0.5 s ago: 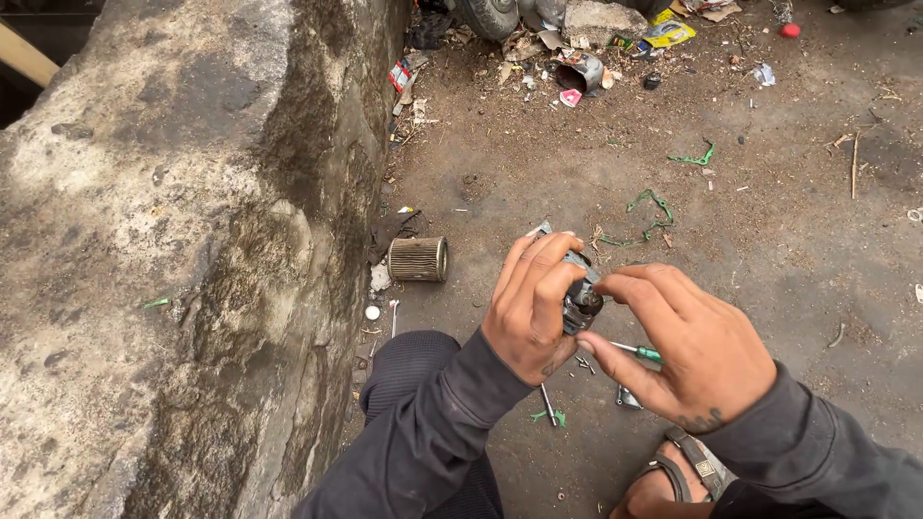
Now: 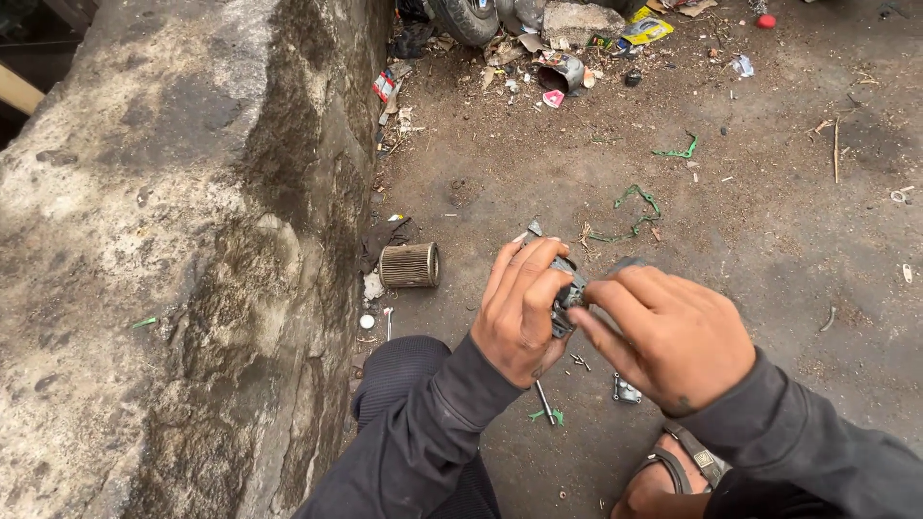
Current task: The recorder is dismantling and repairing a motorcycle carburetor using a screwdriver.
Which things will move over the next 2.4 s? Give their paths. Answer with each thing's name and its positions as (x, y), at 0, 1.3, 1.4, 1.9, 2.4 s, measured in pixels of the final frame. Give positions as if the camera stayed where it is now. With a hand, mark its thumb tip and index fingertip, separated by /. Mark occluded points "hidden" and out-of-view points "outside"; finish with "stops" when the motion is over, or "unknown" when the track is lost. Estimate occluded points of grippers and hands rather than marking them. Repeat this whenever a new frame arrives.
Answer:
left hand: (580, 313)/(561, 271) (568, 321)/(565, 290) (568, 323)/(564, 289) (575, 325)/(564, 291) (576, 332)/(571, 293)
right hand: (581, 329)/(590, 294) (603, 322)/(592, 278) (601, 322)/(597, 289) (593, 338)/(583, 299) (603, 340)/(592, 314)

